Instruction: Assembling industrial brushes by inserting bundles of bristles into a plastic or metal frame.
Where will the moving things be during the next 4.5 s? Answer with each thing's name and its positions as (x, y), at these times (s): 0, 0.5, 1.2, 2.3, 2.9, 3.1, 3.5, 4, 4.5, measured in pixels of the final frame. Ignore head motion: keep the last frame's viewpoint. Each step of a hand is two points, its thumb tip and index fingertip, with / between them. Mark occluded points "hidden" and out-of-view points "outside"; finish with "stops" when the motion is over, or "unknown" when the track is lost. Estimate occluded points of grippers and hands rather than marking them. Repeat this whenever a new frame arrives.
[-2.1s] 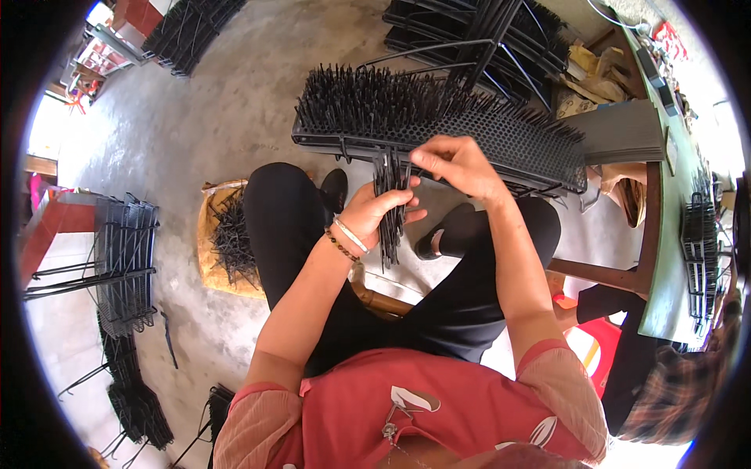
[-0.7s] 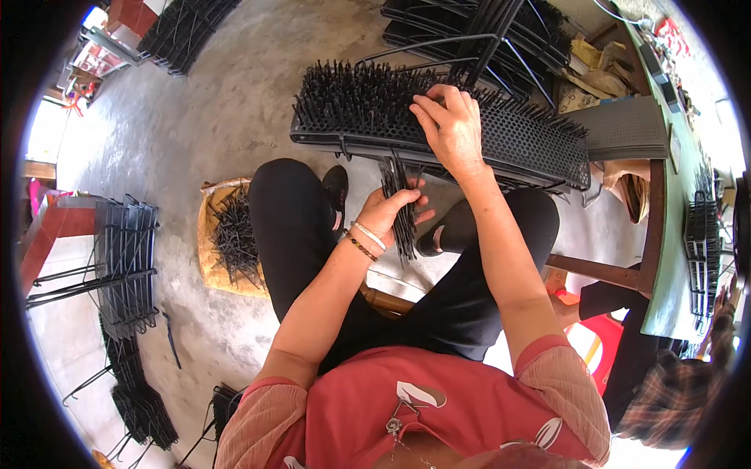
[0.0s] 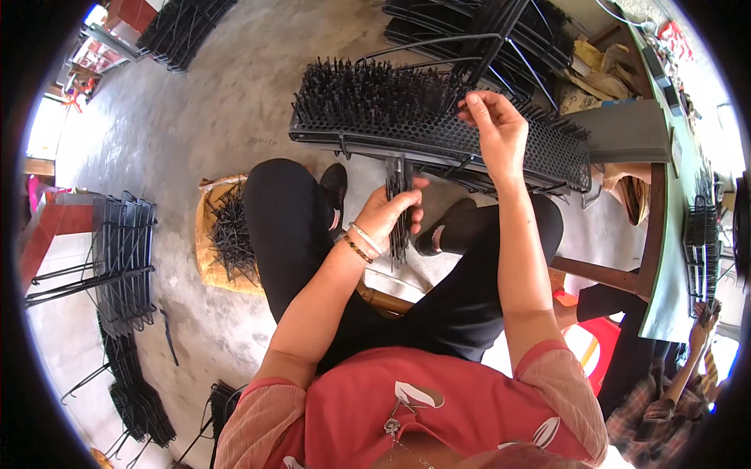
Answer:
right hand: (469, 99)/(463, 98) (457, 96)/(458, 91) (438, 96)/(443, 90) (413, 144)/(412, 148) (436, 92)/(436, 89) (439, 92)/(438, 88) (422, 104)/(423, 97) (416, 111)/(417, 99) (416, 119)/(404, 99)

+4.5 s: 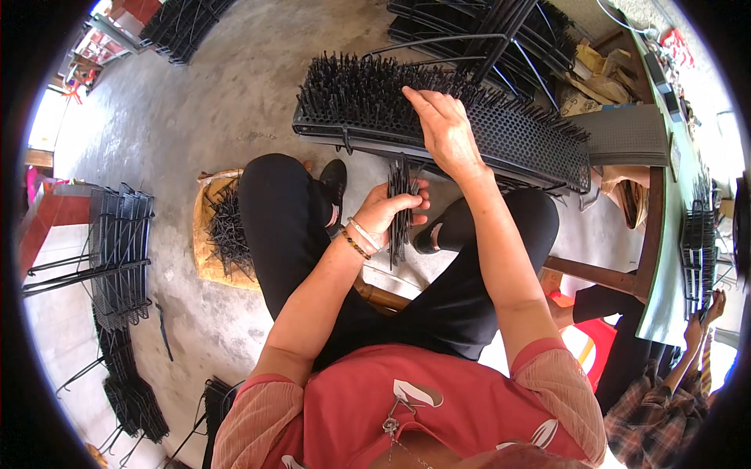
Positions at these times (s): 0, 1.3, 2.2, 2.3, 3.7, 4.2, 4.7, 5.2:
bundle of black bristles: (400, 206) (402, 210) (400, 205) (401, 205) (393, 202) (387, 198) (393, 199) (376, 194)
left hand: (418, 196)/(425, 184) (419, 195)/(423, 193) (418, 191)/(422, 191) (417, 191)/(422, 191) (414, 192)/(415, 172) (405, 185)/(413, 165) (404, 187)/(422, 171) (382, 163)/(398, 164)
right hand: (422, 115)/(411, 95) (431, 107)/(424, 91) (429, 115)/(425, 103) (428, 114)/(425, 102) (411, 95)/(413, 83) (412, 111)/(415, 105) (407, 145)/(402, 148) (420, 142)/(414, 131)

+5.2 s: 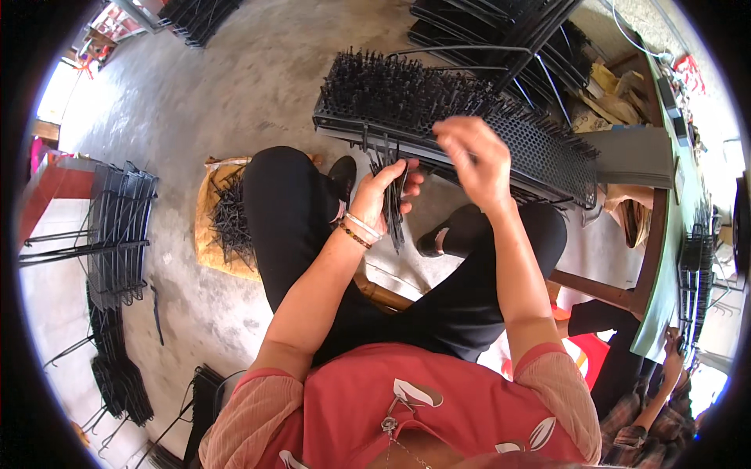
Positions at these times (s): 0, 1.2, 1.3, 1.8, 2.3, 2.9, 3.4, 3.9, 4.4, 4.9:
bundle of black bristles: (391, 192) (396, 197) (397, 197) (398, 199) (398, 201) (409, 202) (424, 207) (429, 203) (451, 185) (458, 196)
thin black bristle: hidden hidden hidden hidden hidden hidden (464, 154) (474, 167) (483, 178) hidden
left hand: (400, 161)/(415, 164) (417, 182)/(420, 178) (418, 183)/(421, 180) (420, 188)/(422, 185) (422, 189)/(424, 187) (435, 195)/(442, 188) (449, 196)/(454, 190) (450, 188)/(460, 187) (480, 173)/(485, 174) (484, 191)/(485, 194)
right hand: (442, 145)/(436, 133) (459, 104)/(459, 94) (456, 106)/(456, 96) (445, 110)/(449, 97) (437, 116)/(436, 105) (433, 140)/(432, 133) (482, 127)/(480, 119) (449, 228)/(458, 208) (502, 155)/(493, 157) (525, 105)/(530, 98)

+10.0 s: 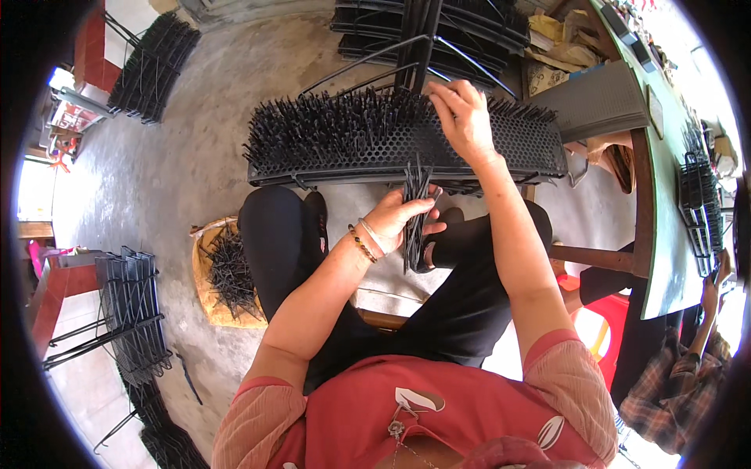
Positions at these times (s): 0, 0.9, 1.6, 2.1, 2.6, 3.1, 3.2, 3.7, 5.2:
bundle of black bristles: (414, 216) (409, 217) (407, 215) (401, 216) (403, 212) (405, 217) (404, 218) (396, 207) (408, 221)
left hand: (430, 202)/(438, 193) (429, 195)/(435, 188) (428, 202)/(435, 193) (415, 179)/(429, 184) (425, 191)/(425, 196) (428, 197)/(427, 204) (428, 197)/(428, 201) (424, 194)/(422, 183) (421, 204)/(435, 193)
right hand: (438, 99)/(436, 87) (470, 94)/(465, 94) (453, 88)/(452, 85) (462, 97)/(457, 100) (463, 91)/(459, 88) (433, 99)/(433, 88) (429, 101)/(430, 90) (420, 149)/(422, 137) (424, 188)/(422, 191)

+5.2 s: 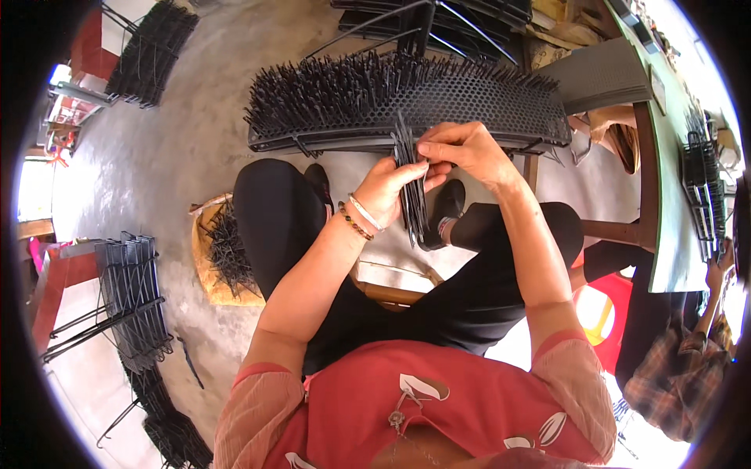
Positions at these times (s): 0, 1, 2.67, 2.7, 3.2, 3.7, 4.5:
right hand: (425, 147)/(423, 152) (435, 58)/(433, 53) (436, 79)/(431, 85) (440, 73)/(435, 77) (424, 64)/(427, 47) (417, 71)/(415, 54) (418, 110)/(414, 113)

